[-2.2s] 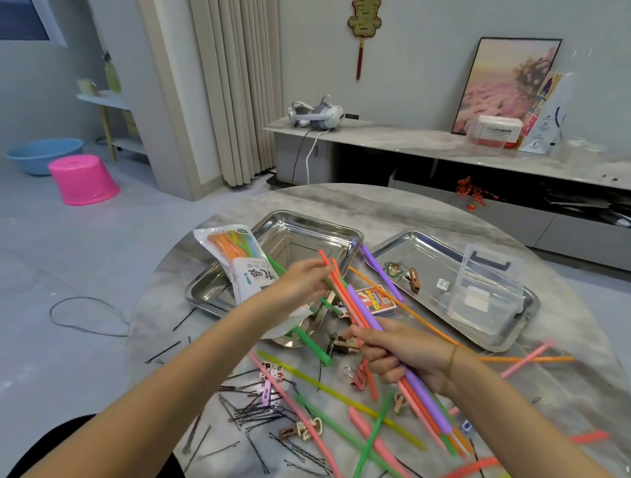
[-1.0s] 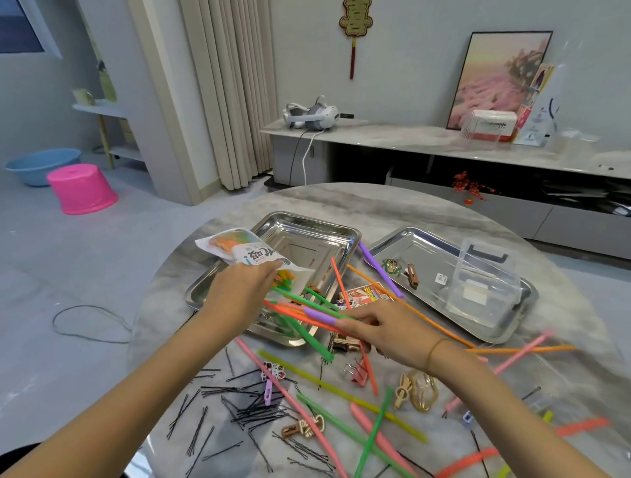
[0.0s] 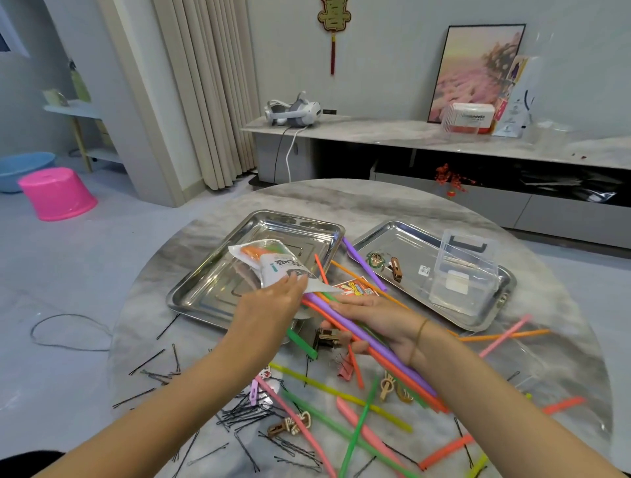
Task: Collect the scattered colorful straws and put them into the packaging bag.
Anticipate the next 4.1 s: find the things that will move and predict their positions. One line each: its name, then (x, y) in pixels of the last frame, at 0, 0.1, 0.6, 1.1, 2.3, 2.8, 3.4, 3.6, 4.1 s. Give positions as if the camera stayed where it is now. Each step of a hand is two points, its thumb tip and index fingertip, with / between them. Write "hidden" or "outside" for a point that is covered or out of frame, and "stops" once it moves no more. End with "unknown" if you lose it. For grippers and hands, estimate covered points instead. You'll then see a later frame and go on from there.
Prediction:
plastic straw packaging bag: (278, 267) (278, 269) (281, 272) (282, 269) (281, 266) (281, 266) (288, 263) (294, 258) (295, 255)
bunch of colorful straws: (370, 345) (371, 346) (357, 347) (340, 340) (350, 301) (343, 290) (336, 288) (332, 282) (325, 272)
left hand: (283, 329)/(299, 291) (281, 339)/(302, 296) (287, 333)/(337, 298) (292, 337)/(323, 305) (318, 291)/(338, 279) (316, 292)/(327, 289) (325, 281)/(336, 273) (322, 275)/(331, 264) (313, 269)/(322, 256)
right hand: (327, 310)/(316, 309) (327, 307)/(319, 308) (329, 312)/(316, 307) (319, 309)/(306, 306) (366, 282)/(349, 287) (363, 276)/(354, 286) (344, 285)/(340, 270) (335, 291)/(340, 270) (323, 326)/(346, 274)

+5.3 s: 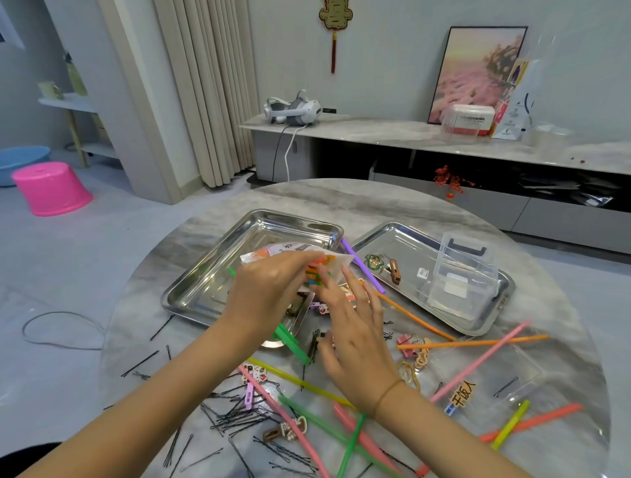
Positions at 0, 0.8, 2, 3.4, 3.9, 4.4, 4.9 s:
plastic straw packaging bag: (294, 254) (215, 240) (227, 247) (290, 252) (292, 258) (294, 264) (268, 243)
thin green straw: (233, 273) (233, 273) (317, 251) hidden hidden hidden hidden
thick green straw: (291, 343) (291, 343) (352, 248) (290, 261) (291, 273) hidden hidden
left hand: (307, 268)/(320, 253) (180, 222)/(195, 217) (217, 241)/(219, 227) (293, 245)/(292, 229) (300, 255)/(304, 239) (296, 264)/(299, 253) (250, 238)/(257, 229)
right hand: (329, 337)/(313, 283) (311, 395)/(274, 345) (395, 267)/(392, 254) (328, 302)/(330, 264) (306, 324)/(300, 278) (307, 329)/(290, 295) (381, 307)/(381, 298)

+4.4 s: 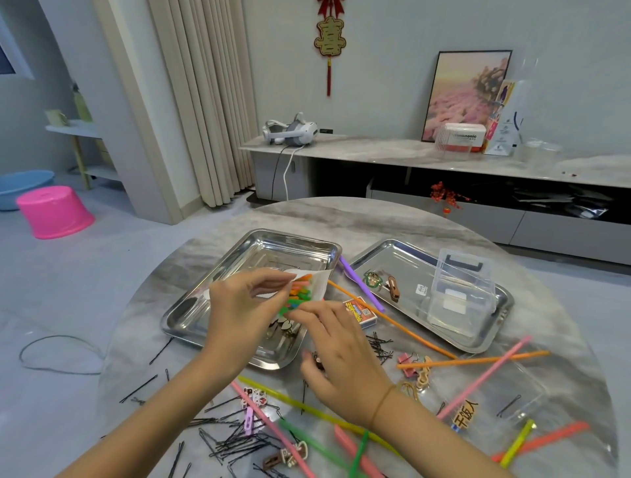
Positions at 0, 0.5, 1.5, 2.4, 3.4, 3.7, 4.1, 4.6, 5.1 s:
plastic straw packaging bag: (292, 285) (266, 264) (271, 283) (266, 296) stops
red-orange straw: (324, 335) (324, 335) (342, 320) (320, 315) (341, 317) (328, 310) (333, 326) (338, 354) (355, 382)
thick purple straw: (362, 284) (362, 284) (362, 284) (356, 279) (350, 262) (324, 282) (335, 296) (338, 320) (337, 333)
orange straw: (392, 321) (392, 321) (392, 321) (392, 321) (377, 283) (347, 302) (348, 301) (346, 352) (364, 379)
orange straw: (473, 361) (473, 361) (473, 361) (473, 361) (473, 361) (473, 361) (473, 361) (473, 361) (492, 376)
left hand: (293, 285)/(296, 274) (248, 261)/(255, 252) (275, 334)/(293, 320) (326, 300)/(337, 313) (338, 290)/(351, 290) (327, 279)/(338, 279) (336, 286)/(348, 290) (350, 312)/(354, 318) (349, 331)/(362, 333)
right hand: (305, 350)/(288, 317) (380, 325)/(380, 316) (340, 326)/(343, 336) (350, 299)/(368, 295) (362, 284)/(370, 290) (335, 307)/(348, 310) (333, 273)/(341, 269) (403, 332)/(394, 330) (440, 348)/(425, 353)

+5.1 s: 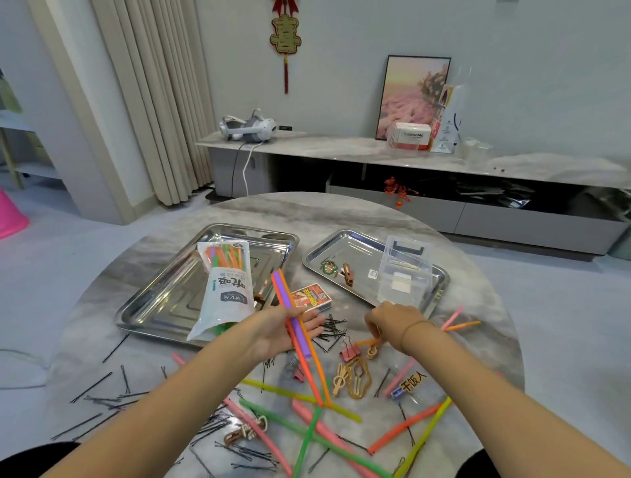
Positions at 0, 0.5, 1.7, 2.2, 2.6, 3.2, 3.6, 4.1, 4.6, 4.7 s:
red-orange straw: (297, 340) (309, 346) (303, 349) (301, 339) (319, 358) (320, 369) (336, 385) (358, 394) (350, 381) (346, 380)
thick purple straw: (293, 314) (302, 317) (306, 318) (298, 309) (327, 323) (336, 338) (353, 355) (362, 362) (351, 354) (349, 356)
orange straw: (306, 338) (313, 339) (312, 346) (308, 336) (330, 353) (333, 369) (349, 384) (369, 389) (362, 377) (358, 379)
orange straw: (419, 334) (363, 305) (326, 348) (319, 336) (338, 362) (351, 395) (387, 428) (425, 436) (413, 413) (408, 416)
thin pink straw: (419, 357) (419, 357) (417, 354) (384, 309) (340, 359) (343, 377) (363, 392) (388, 399) (380, 383) (375, 384)
yellow straw: (423, 439) (423, 439) (423, 439) (423, 439) (423, 439) (423, 439) outside (417, 470) (477, 357) (486, 349)
left hand: (305, 312)/(316, 313) (319, 320)/(323, 316) (324, 326)/(336, 323) (323, 315)/(328, 309) (347, 329)/(359, 325) (357, 349)/(363, 350) (374, 366)/(380, 366) (382, 373)/(396, 371) (373, 359)/(387, 362) (367, 360)/(378, 363)
right hand: (386, 321)/(374, 328) (328, 269)/(327, 265) (402, 370)/(389, 361) (346, 276)/(345, 273) (340, 307)/(341, 309) (379, 387)/(372, 385) (415, 379)/(431, 381) (430, 400)/(444, 416) (453, 297)/(450, 313) (450, 294)/(444, 305)

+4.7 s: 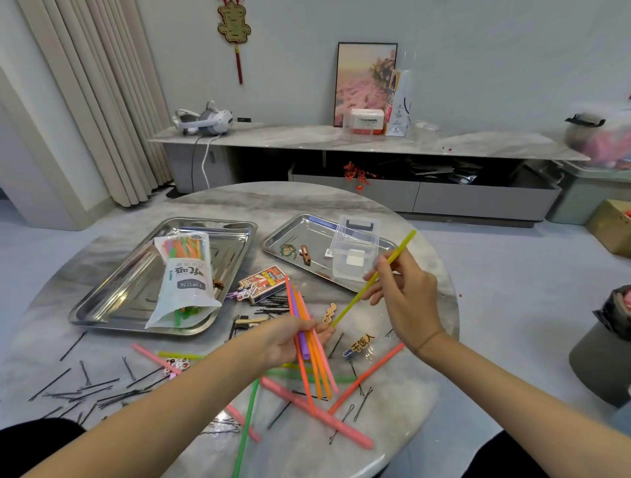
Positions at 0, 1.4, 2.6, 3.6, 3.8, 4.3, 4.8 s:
red-orange straw: (300, 345) (285, 343) (238, 303) (153, 296) (173, 310) (217, 319) (165, 306)
thick purple straw: (299, 322) (288, 314) (240, 280) (137, 273) (165, 279) (212, 287) (156, 278)
orange straw: (311, 343) (296, 335) (250, 298) (160, 286) (183, 297) (225, 311) (178, 297)
orange straw: (315, 344) (300, 335) (254, 298) (165, 287) (187, 296) (230, 311) (183, 296)
thin pink straw: (319, 342) (305, 336) (253, 287) hidden hidden hidden hidden
yellow straw: (371, 282) (302, 329) (240, 299) hidden hidden hidden hidden
red-orange straw: (375, 368) (377, 367) (258, 288) (170, 277) (191, 289) (234, 300) (184, 286)
thin green straw: (246, 428) (246, 428) (246, 428) (228, 336) (230, 278) (222, 297) (173, 288)
left hand: (318, 326)/(327, 326) (308, 323)/(320, 322) (258, 281)/(267, 280) (171, 267)/(188, 258) (196, 280)/(208, 276) (234, 291)/(247, 292) (189, 279)/(197, 272)
right hand: (379, 256)/(376, 266) (366, 367)/(355, 364) (276, 287)/(257, 274) (262, 329)/(259, 325) (260, 309)/(262, 307) (223, 311)/(238, 310) (209, 369)/(222, 359)

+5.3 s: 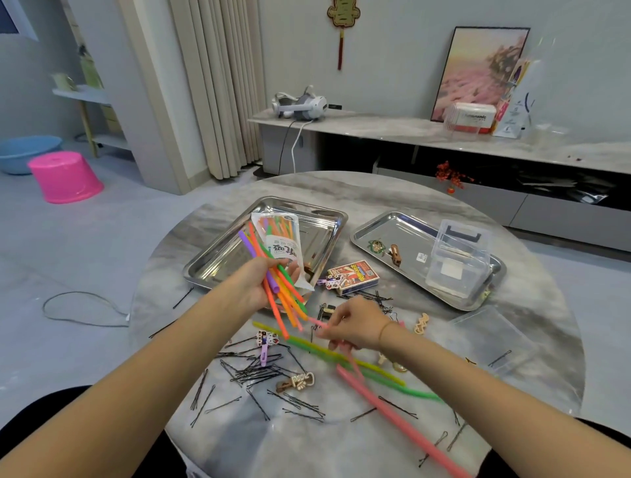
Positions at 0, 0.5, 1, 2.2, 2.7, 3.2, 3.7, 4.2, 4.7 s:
red-orange straw: (268, 291) (271, 280) (310, 315) (298, 294) (298, 296) (287, 277) (287, 290) (325, 333) (320, 329)
thick purple straw: (258, 262) (257, 256) (298, 281) (277, 261) (280, 269) (262, 250) (269, 263) (330, 292) (324, 290)
orange straw: (277, 286) (277, 278) (317, 303) (303, 284) (305, 288) (291, 267) (296, 283) (333, 323) (329, 321)
orange straw: (281, 284) (281, 276) (322, 301) (308, 283) (309, 287) (295, 265) (300, 282) (338, 324) (334, 322)
red-orange straw: (279, 273) (279, 268) (318, 290) (302, 273) (306, 278) (290, 258) (293, 274) (340, 309) (334, 308)
thin green straw: (280, 266) (282, 262) (318, 283) (293, 256) (298, 264) (276, 241) (285, 259) (346, 299) (338, 295)
thin pink straw: (335, 337) (390, 311) (340, 266) (300, 263) (304, 270) (286, 249) (287, 263) (347, 294) (339, 298)
yellow straw: (330, 352) (330, 352) (330, 352) (330, 352) (340, 354) (364, 330) (370, 262) (361, 284) (353, 295)
thin green straw: (357, 370) (357, 370) (357, 370) (357, 370) (361, 374) (400, 351) (396, 308) (352, 325) (349, 325)
left hand: (288, 266)/(295, 265) (281, 254)/(284, 254) (325, 280)/(335, 285) (303, 259)/(314, 260) (314, 272)/(328, 269) (293, 241)/(300, 239) (304, 271)/(315, 267) (351, 303)/(359, 306) (343, 303)/(349, 306)
right hand: (313, 334)/(323, 340) (384, 312)/(386, 319) (359, 294)/(349, 297) (348, 356)/(355, 343) (347, 370)/(356, 356) (381, 343)/(385, 346) (384, 299)/(389, 306) (348, 296)/(350, 303) (348, 303)/(350, 311)

